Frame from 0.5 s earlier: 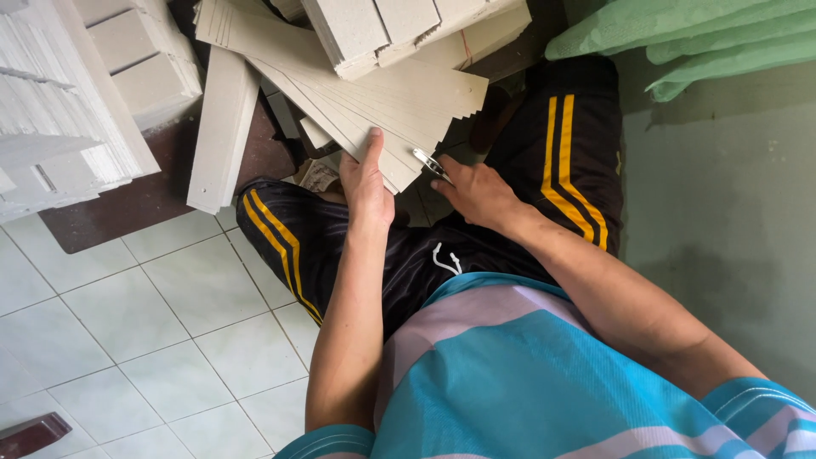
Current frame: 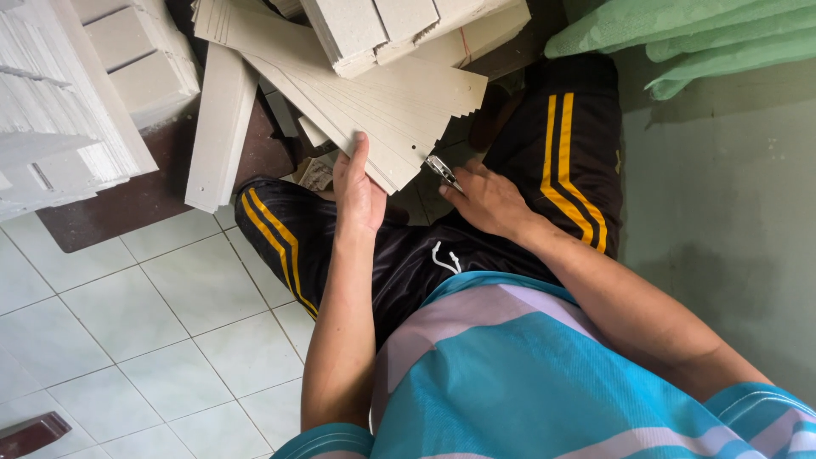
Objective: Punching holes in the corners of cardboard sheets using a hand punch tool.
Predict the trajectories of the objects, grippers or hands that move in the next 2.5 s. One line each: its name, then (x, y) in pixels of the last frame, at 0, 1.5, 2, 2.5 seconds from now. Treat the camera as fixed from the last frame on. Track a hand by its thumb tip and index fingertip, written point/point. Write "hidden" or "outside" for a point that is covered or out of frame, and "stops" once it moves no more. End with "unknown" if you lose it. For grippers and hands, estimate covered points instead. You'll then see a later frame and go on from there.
metal hand hole punch: (444, 172) (431, 162) (443, 170) (436, 184)
right hand: (444, 188)/(457, 190) (439, 179)/(451, 172) (442, 185)/(457, 189) (435, 199)/(450, 208)

